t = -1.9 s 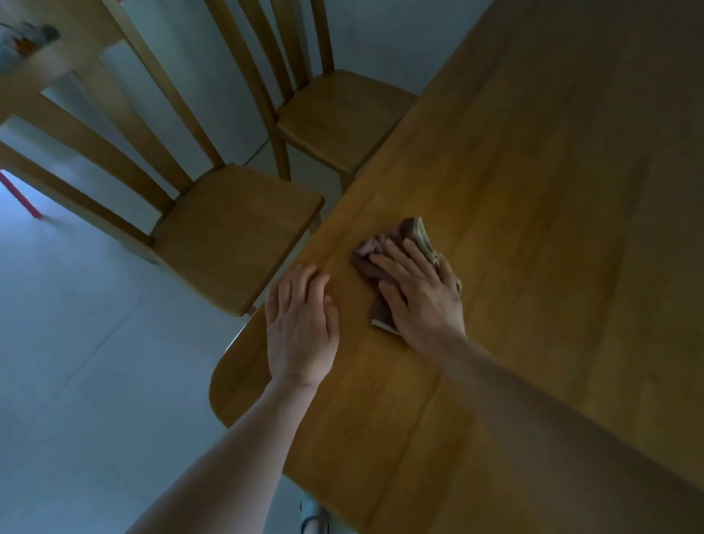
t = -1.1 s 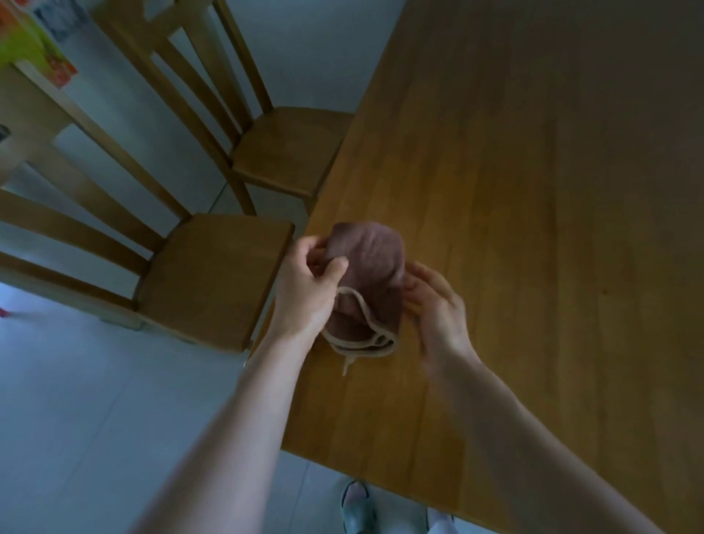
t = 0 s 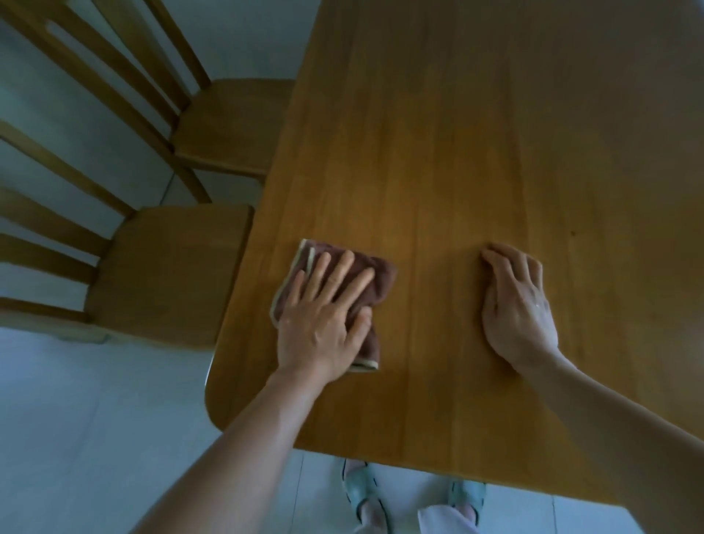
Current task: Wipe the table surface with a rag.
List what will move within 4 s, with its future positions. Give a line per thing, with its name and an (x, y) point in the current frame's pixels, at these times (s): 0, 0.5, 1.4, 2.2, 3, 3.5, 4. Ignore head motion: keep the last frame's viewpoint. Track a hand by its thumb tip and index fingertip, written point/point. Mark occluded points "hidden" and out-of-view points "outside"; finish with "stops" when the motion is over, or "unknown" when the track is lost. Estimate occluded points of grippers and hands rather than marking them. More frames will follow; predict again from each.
brown rag with pale trim: (332, 302) (376, 343) (471, 344) (660, 330) outside outside (657, 152)
left hand: (364, 304)/(366, 270) (418, 336)/(394, 301) (518, 335)/(473, 298) outside/(697, 295) outside (652, 287)/(613, 264) (634, 260)/(591, 240)
right hand: (496, 284)/(487, 253) (532, 286)/(509, 253) outside outside outside outside (654, 133)/(647, 112)

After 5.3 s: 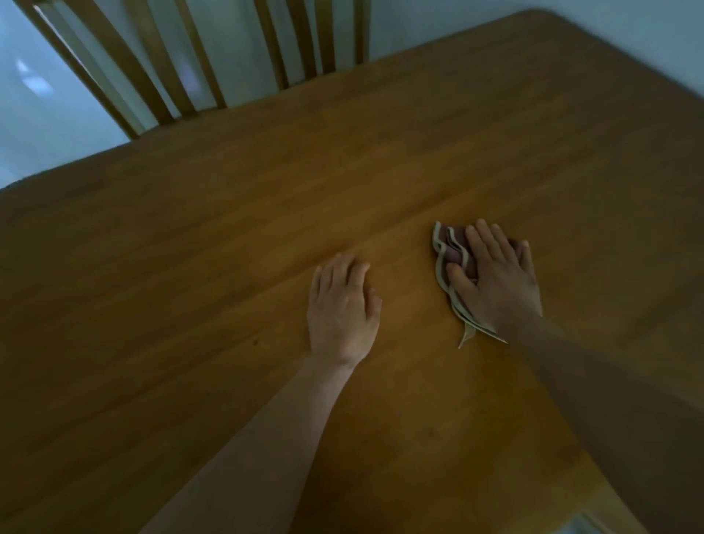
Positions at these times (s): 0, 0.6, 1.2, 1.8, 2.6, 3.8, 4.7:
brown rag with pale trim: (475, 273) (515, 143) (594, 166) (633, 243) (319, 318) (55, 296) outside
left hand: (368, 287)/(361, 265) (449, 199)/(430, 180) (452, 198)/(432, 178) (434, 222)/(430, 201) (224, 328)/(232, 305) (38, 399)/(5, 388) outside
right hand: (453, 262)/(471, 225) (499, 130)/(511, 109) (581, 148)/(595, 130) (617, 222)/(669, 223) (292, 319)/(311, 267) (6, 305)/(34, 258) outside

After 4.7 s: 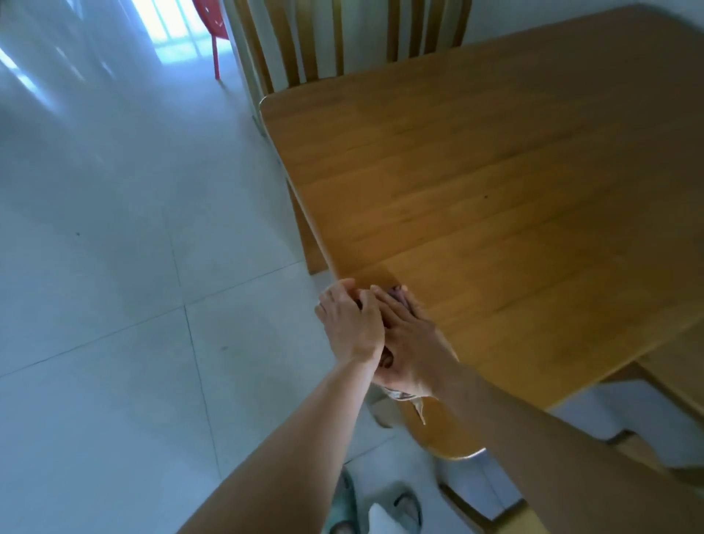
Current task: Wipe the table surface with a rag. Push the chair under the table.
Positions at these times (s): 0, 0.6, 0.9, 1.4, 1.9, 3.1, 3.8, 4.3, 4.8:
brown rag with pale trim: (398, 344) outside outside hidden hidden hidden hidden hidden hidden
left hand: (360, 292)/(353, 284) (500, 436)/(489, 412) outside unknown
right hand: (362, 360)/(357, 306) (553, 513)/(514, 463) outside unknown

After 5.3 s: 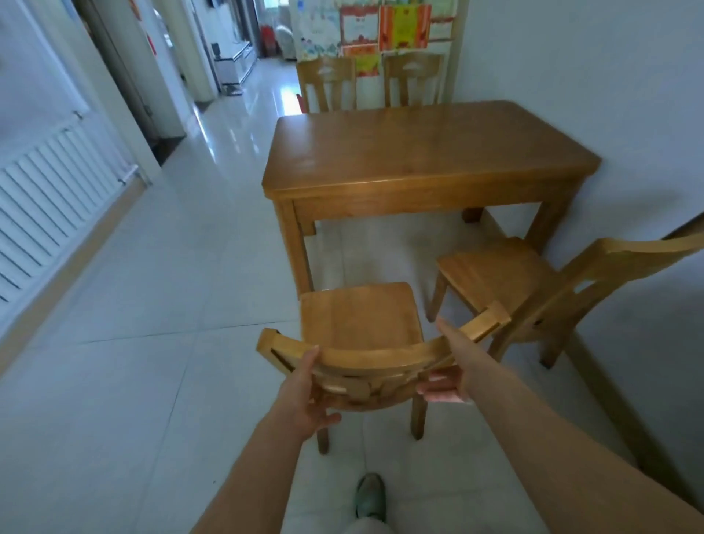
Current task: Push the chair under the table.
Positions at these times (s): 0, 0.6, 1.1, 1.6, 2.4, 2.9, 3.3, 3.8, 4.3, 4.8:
wooden slat-back chair: (365, 358) (368, 330) (356, 270) (356, 244) (354, 226) (349, 224) stops
wooden slat-back chair: (539, 292) (539, 292) (539, 292) (539, 292) (539, 292) (539, 292) (539, 292) (573, 286) (528, 255) (511, 219)
left hand: (325, 349)/(325, 371) (339, 307)/(326, 312) (328, 224)/(318, 231) (326, 187)/(317, 193) (341, 167)/(336, 184) (519, 210)/(510, 226) (601, 234)/(594, 257) (609, 238)/(603, 246) (528, 196)/(520, 209) (491, 165)/(489, 170)
right hand: (430, 319)/(434, 353) (414, 302)/(421, 308) (385, 224)/(390, 231) (376, 186)/(381, 193) (390, 166)/(392, 180) (567, 190)/(568, 190) (675, 208)/(685, 212) (674, 233)/(677, 242) (593, 204)/(597, 209) (549, 168)/(554, 174)

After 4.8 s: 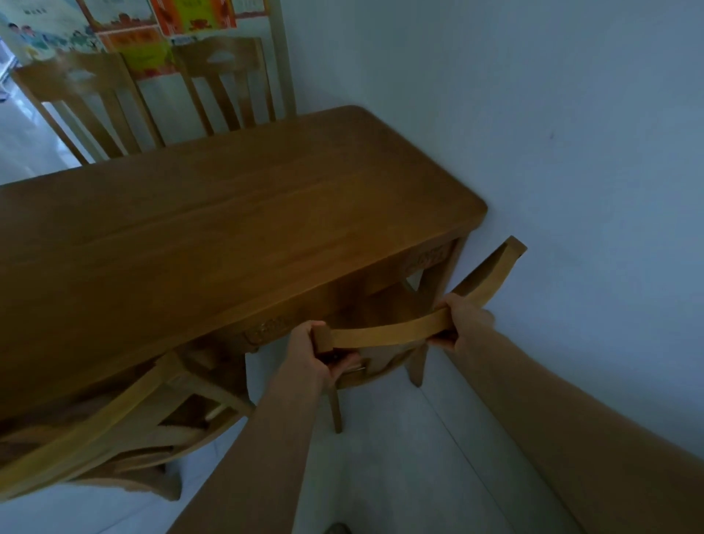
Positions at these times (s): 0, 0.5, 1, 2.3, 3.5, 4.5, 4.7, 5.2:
wooden slat-back chair: (396, 330) (377, 313) (367, 298) (78, 57) stops
left hand: (335, 324)/(333, 336) (319, 303)/(319, 317) (310, 282)/(314, 299) unknown
right hand: (434, 305)/(444, 308) (415, 288)/(431, 290) (401, 258)/(416, 276) outside outside outside outside outside

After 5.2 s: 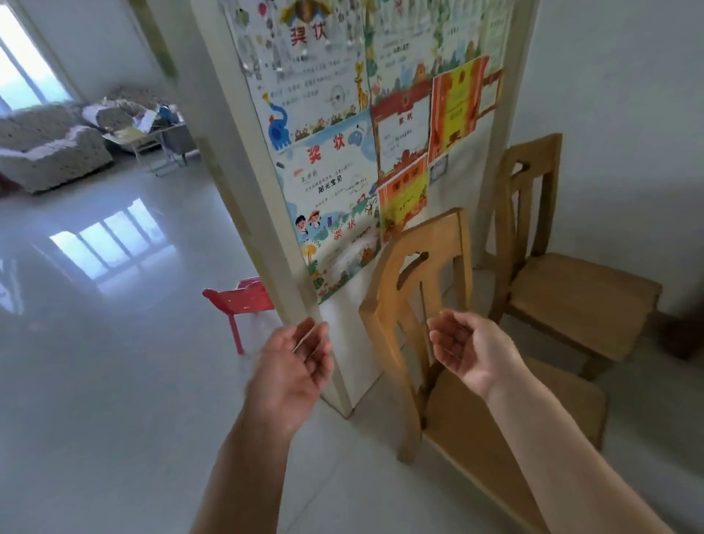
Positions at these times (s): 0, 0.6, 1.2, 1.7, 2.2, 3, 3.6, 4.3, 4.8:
wooden slat-back chair: (451, 369) (451, 369) (449, 328) (520, 338) (654, 408) outside outside outside outside
left hand: (304, 328)/(320, 323) (381, 244)/(377, 253) (397, 281)/(391, 274) (476, 289)/(479, 295) (657, 352)/(642, 361) outside outside (642, 201)/(622, 204) (540, 147)/(533, 139)
right hand: (455, 315)/(438, 316) (413, 267)/(405, 273) (374, 298)/(389, 289) (456, 314)/(462, 309) (628, 383)/(630, 376) outside outside (586, 238)/(622, 223) (504, 159)/(510, 162)

